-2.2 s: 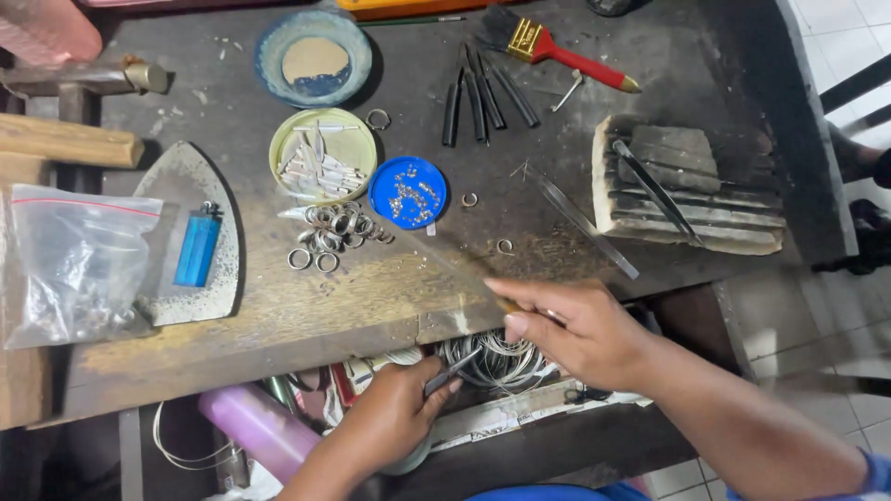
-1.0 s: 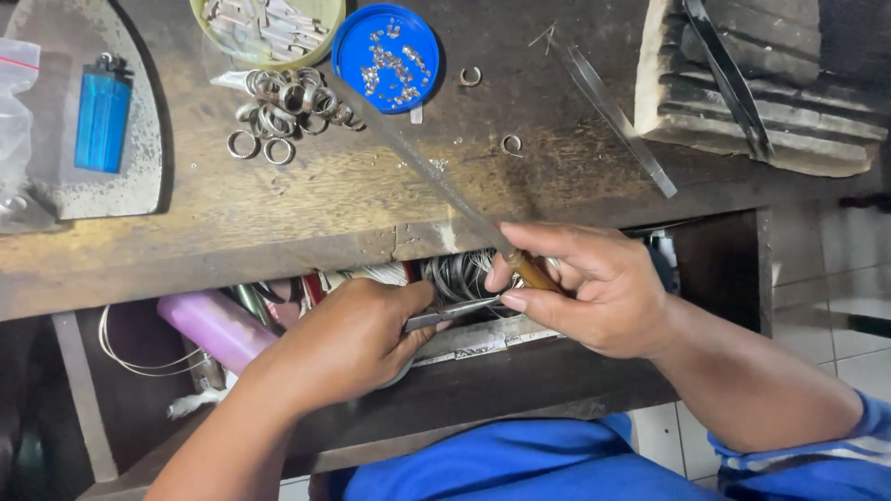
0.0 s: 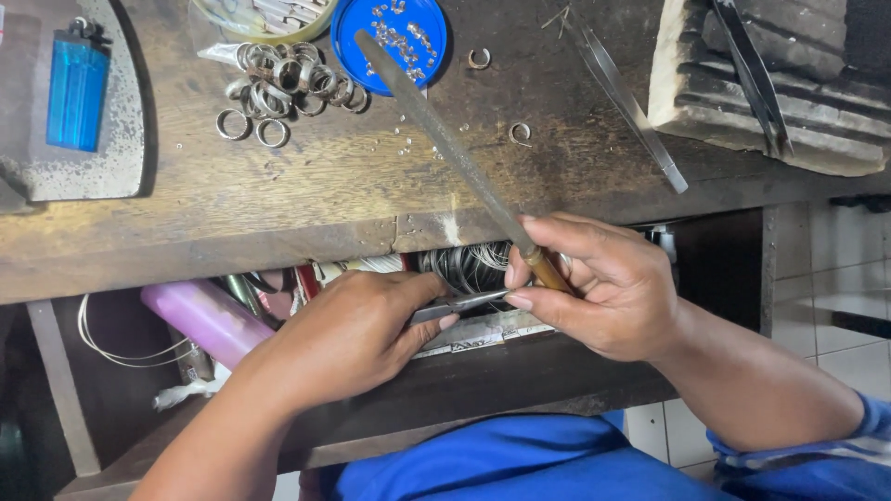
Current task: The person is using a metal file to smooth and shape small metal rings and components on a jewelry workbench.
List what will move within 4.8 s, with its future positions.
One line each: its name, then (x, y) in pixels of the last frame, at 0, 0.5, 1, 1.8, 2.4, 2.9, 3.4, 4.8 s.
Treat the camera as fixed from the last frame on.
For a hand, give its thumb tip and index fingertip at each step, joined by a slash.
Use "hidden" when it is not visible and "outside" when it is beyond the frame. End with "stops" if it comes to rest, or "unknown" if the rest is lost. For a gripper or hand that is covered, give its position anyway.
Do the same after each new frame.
metal file with wooden handle: (518, 237) (520, 233) (517, 233) (519, 234) (519, 234) (535, 188) (543, 208) (519, 306)
needle-nose pliers: (439, 309) (439, 308) (441, 306) (439, 306) (437, 306) (417, 294) stops
left hand: (449, 322)/(440, 305) (447, 320)/(459, 277) (449, 319)/(450, 293) (448, 319)/(440, 301) (448, 319)/(436, 303) (436, 302)/(408, 313) (436, 294)/(412, 303) (434, 290)/(419, 297)
right hand: (517, 301)/(529, 220) (519, 297)/(531, 215) (516, 299)/(527, 216) (515, 296)/(526, 215) (515, 296)/(526, 215) (534, 253)/(545, 169) (565, 259)/(554, 192) (544, 335)/(521, 294)

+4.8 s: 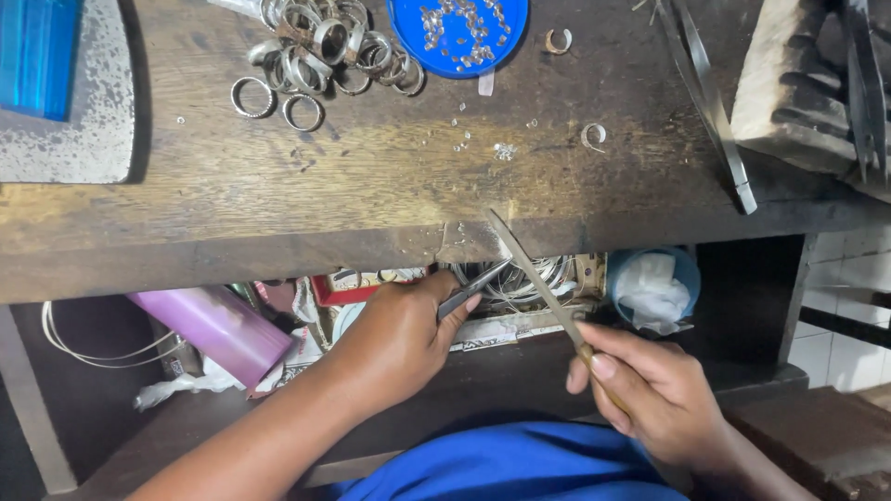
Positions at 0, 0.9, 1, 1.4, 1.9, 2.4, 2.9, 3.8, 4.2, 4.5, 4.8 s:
metal file with wooden handle: (571, 330) (564, 299) (568, 299) (573, 294) (592, 267) (571, 352) (575, 347) (541, 246) (620, 181) (681, 133) (687, 107)
needle-nose pliers: (454, 301) (466, 351) (470, 352) (472, 348) (452, 303) (456, 298) (457, 297) (461, 320) (468, 325) (462, 335) (465, 334)
left hand: (472, 303)/(451, 308) (478, 369)/(453, 355) (487, 371)/(459, 357) (489, 367)/(472, 347) (466, 315)/(447, 314) (463, 306)/(449, 302) (452, 310)/(446, 298) (466, 331)/(452, 326) (487, 334)/(469, 328) (477, 343)/(470, 326) (475, 344)/(486, 310)
right hand: (598, 364)/(575, 318) (552, 354)/(565, 296) (550, 352)/(573, 290) (546, 345)/(580, 278) (582, 324)/(597, 253) (599, 384)/(575, 335) (599, 377)/(580, 330) (546, 314)/(547, 221) (596, 265)/(627, 159) (638, 208)/(686, 105) (655, 183)/(696, 85)

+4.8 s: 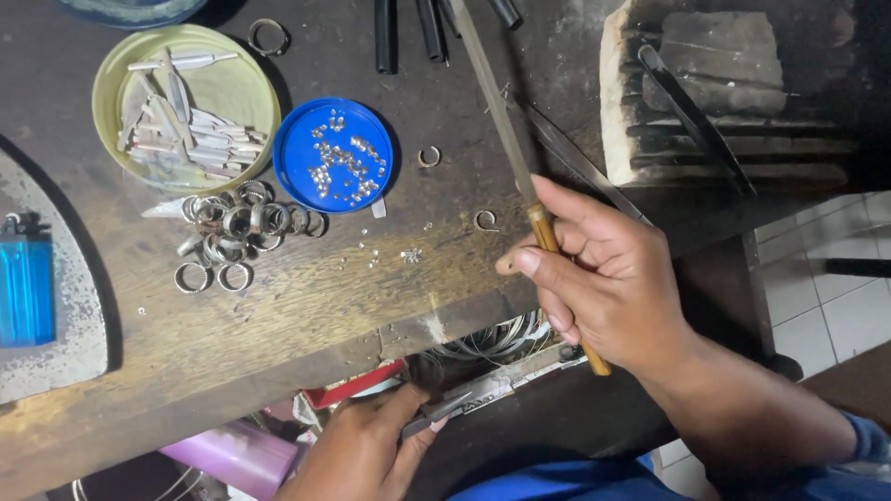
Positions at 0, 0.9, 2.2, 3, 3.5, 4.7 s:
metal file with wooden handle: (529, 196) (395, 199) (502, 245) (502, 245) (505, 242) (496, 230)
needle-nose pliers: (426, 419) (438, 430) (408, 434) (264, 352) (300, 334) (296, 329)
left hand: (436, 427)/(442, 390) (438, 445)/(435, 416) (431, 436)/(430, 408) (333, 350)/(353, 325) (359, 345)/(368, 321) (357, 340)/(366, 321)
right hand: (525, 262)/(531, 177) (413, 262)/(400, 175) (515, 287)/(489, 211) (522, 291)/(488, 219) (523, 286)/(489, 210) (523, 278)/(492, 210)

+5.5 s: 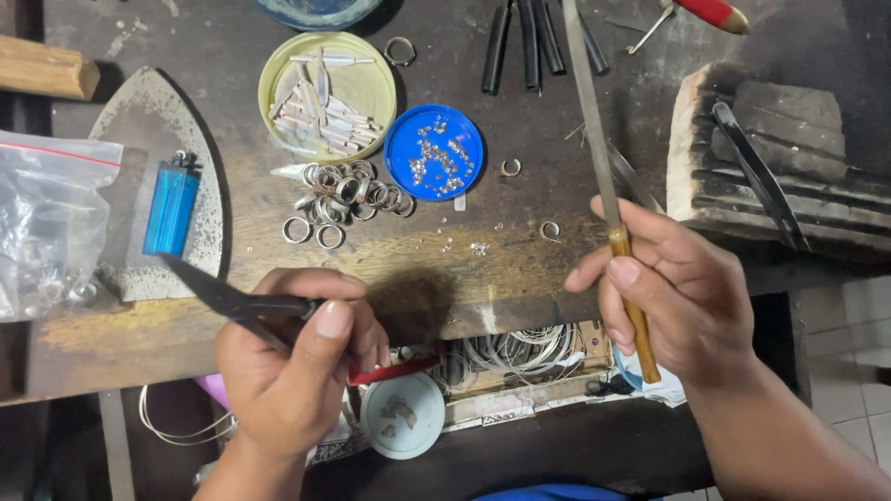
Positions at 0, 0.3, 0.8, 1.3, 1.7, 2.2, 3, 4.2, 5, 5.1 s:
metal file with wooden handle: (613, 216) (582, 221) (587, 219) (628, 191) (612, 194) (602, 206) stops
needle-nose pliers: (239, 308) (280, 282) (318, 260) (315, 256) (320, 257) (319, 256) (288, 243) (451, 342) (471, 357) (472, 358)
left hand: (339, 308)/(358, 292) (363, 289)/(376, 280) (382, 274)/(387, 270) (382, 271)/(388, 266) (382, 272)/(388, 267) (380, 270)/(388, 268) (348, 261)/(362, 266) (489, 361)/(486, 357) (486, 375)/(480, 357) (483, 377)/(478, 348)
right hand: (617, 268)/(604, 200) (591, 267)/(571, 210) (607, 263)/(591, 203) (660, 231)/(632, 186) (645, 241)/(616, 196) (602, 241)/(610, 244) (447, 236)/(434, 230) (551, 281)/(542, 294) (551, 285)/(550, 304) (549, 295)/(548, 312)

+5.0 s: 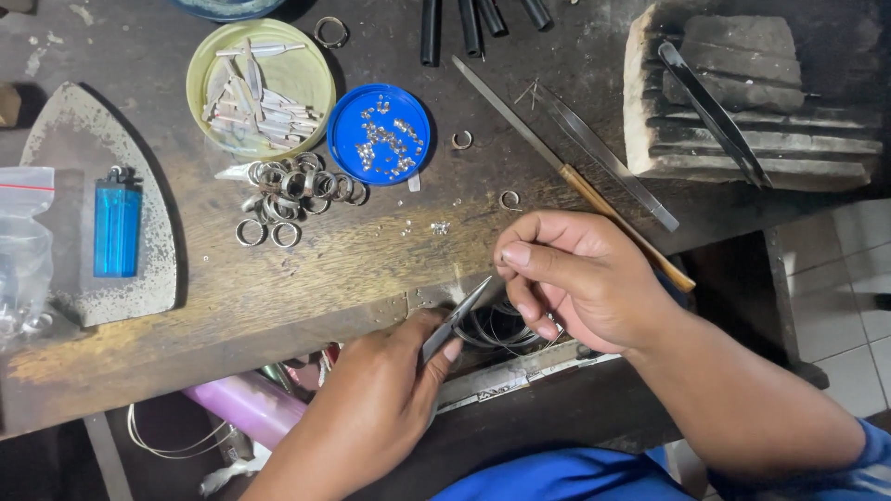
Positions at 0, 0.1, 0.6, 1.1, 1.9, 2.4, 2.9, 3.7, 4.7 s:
needle-nose pliers: (441, 334) (443, 335) (447, 339) (447, 339) (444, 335) (447, 341) (446, 342) (449, 344) (440, 355)
tiny silver jewelry component: (503, 262) (501, 267) (497, 284) (497, 284) (497, 281) (501, 288) (502, 288) (507, 293) (474, 310)
left hand: (456, 350)/(451, 333) (454, 352)/(448, 324) (444, 357)/(438, 322) (447, 354)/(439, 320) (452, 353)/(443, 324) (461, 356)/(449, 335) (458, 356)/(451, 337) (461, 359)/(451, 341) (457, 358)/(436, 375)
right hand: (507, 252)/(509, 271) (506, 262)/(508, 279) (506, 275)/(510, 293) (506, 275)/(509, 295) (505, 291)/(496, 280) (507, 298)/(499, 287) (512, 300)/(502, 283) (515, 300)/(504, 287) (564, 191)/(560, 164)

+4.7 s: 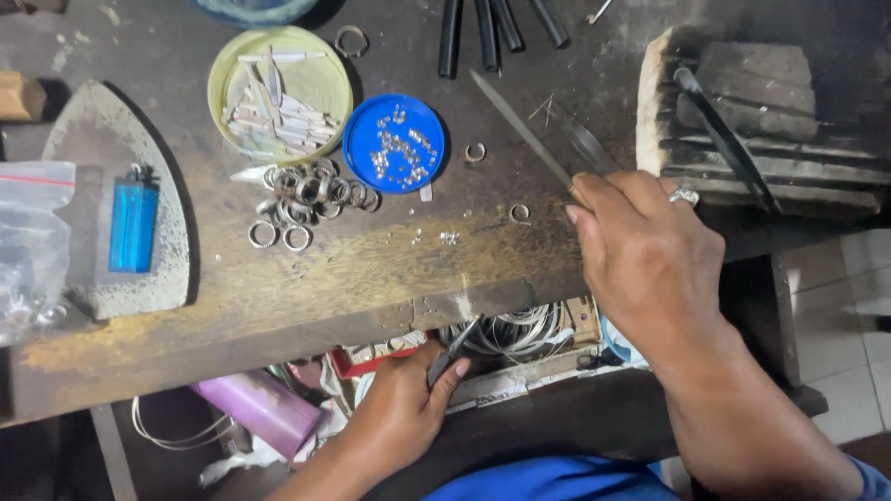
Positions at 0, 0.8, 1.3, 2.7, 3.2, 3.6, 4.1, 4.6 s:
metal file with wooden handle: (574, 186) (568, 281) (567, 390) (543, 353) (522, 360) (511, 349) stops
left hand: (461, 365)/(439, 380) (451, 366)/(439, 357) (446, 368)/(439, 354) (445, 362)/(435, 360) stops
right hand: (580, 206)/(578, 178) (600, 328)/(577, 277) (598, 408)/(567, 373) (571, 379)/(548, 343) (549, 375)/(522, 343) (537, 366)/(515, 332) (542, 380)/(518, 344) (538, 371)/(517, 335)

